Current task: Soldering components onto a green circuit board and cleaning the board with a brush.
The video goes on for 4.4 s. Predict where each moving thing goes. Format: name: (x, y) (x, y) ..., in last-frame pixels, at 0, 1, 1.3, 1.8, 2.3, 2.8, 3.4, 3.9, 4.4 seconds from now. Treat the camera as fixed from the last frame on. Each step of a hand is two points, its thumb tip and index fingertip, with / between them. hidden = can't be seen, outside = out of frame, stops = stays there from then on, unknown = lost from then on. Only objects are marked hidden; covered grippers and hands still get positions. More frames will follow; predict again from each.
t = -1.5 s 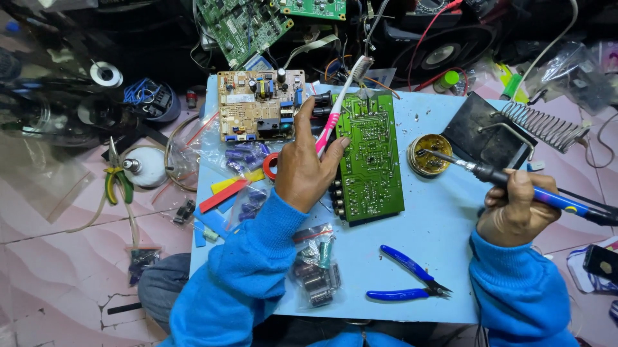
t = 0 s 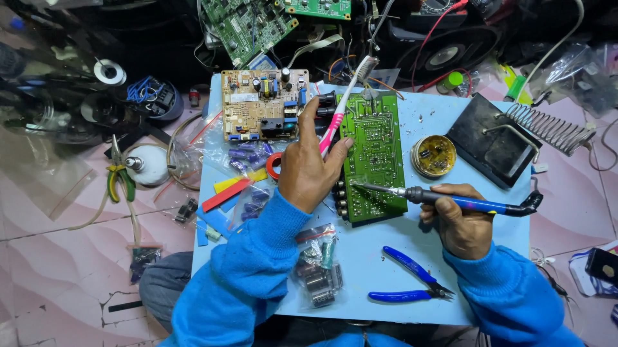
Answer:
green rectangular circuit board with jacks: (372, 158) (374, 159) (374, 161) (368, 165) (361, 150) (346, 169) (359, 166) (354, 160) (352, 169)
pink and white toothbrush: (339, 110) (341, 110) (339, 98) (339, 86) (311, 108) (270, 204) (358, 113) (343, 108) (323, 108)
blue soldering iron: (442, 200) (453, 197) (467, 192) (479, 202) (482, 197) (479, 195) (484, 191) (500, 188) (522, 187)
left hand: (347, 139)/(315, 97) (347, 140)/(316, 98) (333, 129)/(326, 103) (352, 124)/(326, 102) (328, 137)/(287, 133) (301, 230)/(293, 208) (359, 167)/(334, 141) (354, 155)/(323, 143) (330, 150)/(312, 151)
right hand: (441, 199)/(437, 190) (461, 193)/(451, 186) (480, 188)/(469, 182) (487, 191)/(473, 197) (500, 186)/(481, 192) (500, 185)/(480, 186) (498, 179)/(478, 181) (518, 179)/(500, 181) (536, 180)/(521, 179)

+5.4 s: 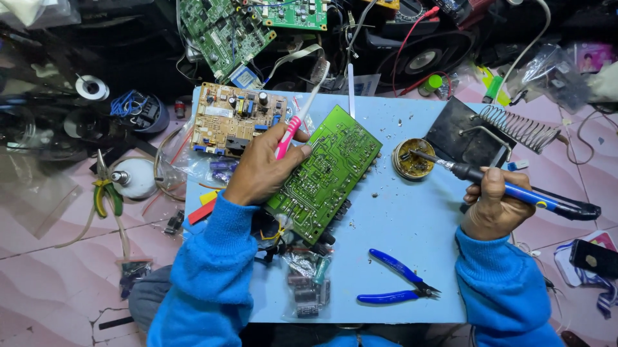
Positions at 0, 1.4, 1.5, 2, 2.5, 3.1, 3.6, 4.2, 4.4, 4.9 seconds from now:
blue soldering iron: (492, 182) (441, 209) (441, 209) (441, 209) (439, 207) (437, 206) (444, 208) (494, 197) stops
left hand: (306, 152)/(305, 144) (297, 153)/(296, 150) stops
right hand: (498, 171)/(492, 175) (438, 214)/(440, 196) (438, 215)/(440, 196) (438, 213)/(439, 194) (435, 214)/(435, 194) (435, 211)/(434, 193) (441, 210)/(440, 195) (501, 191)/(495, 191) (497, 187)/(494, 190) (505, 194)/(500, 194)

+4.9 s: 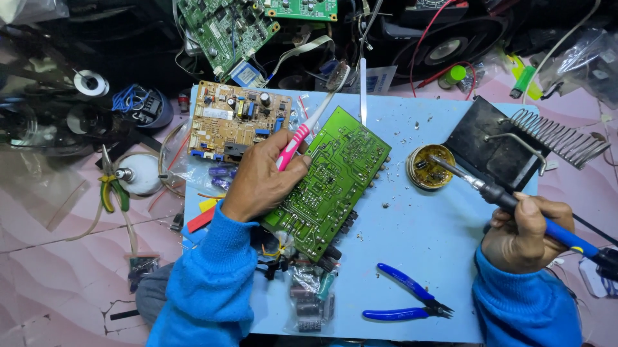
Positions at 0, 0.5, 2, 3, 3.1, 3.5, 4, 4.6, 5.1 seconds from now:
blue soldering iron: (518, 208) (463, 234) (453, 232) (457, 236) (454, 235) (466, 236) (514, 223) (518, 225) (464, 248)
right hand: (532, 205)/(527, 204) (459, 245)/(464, 219) (442, 238)/(450, 216) (444, 241)/(452, 226) (440, 240)/(448, 224) (455, 235)/(461, 219) (516, 216)/(520, 214) (526, 218)/(527, 220) (456, 254)/(463, 234)

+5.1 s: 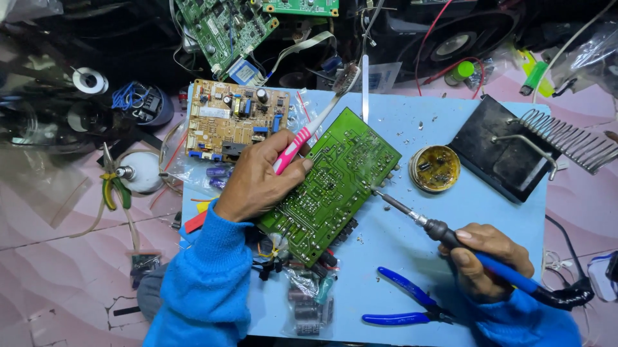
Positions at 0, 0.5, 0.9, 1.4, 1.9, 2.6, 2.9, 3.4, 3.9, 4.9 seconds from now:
blue soldering iron: (465, 251) (463, 249) (459, 247) (460, 248) (462, 250) (489, 248) (518, 231) (511, 226) (507, 247) (453, 262)
left hand: (307, 165)/(298, 164) (307, 166)/(299, 163) (307, 166)/(298, 165) (307, 167)/(299, 165) (306, 166)/(299, 164) (305, 167)/(299, 163) (306, 166)/(300, 162) (306, 165)/(298, 165) (319, 171)/(302, 163) (320, 171)/(306, 161)
right hand: (458, 256)/(465, 236) (455, 255)/(462, 235) (448, 255)/(455, 234) (448, 252)/(455, 237) (451, 254)/(458, 238) (482, 249)/(490, 238) (522, 221)/(528, 220) (512, 215)/(515, 213) (506, 247)/(515, 236) (434, 263)/(443, 247)

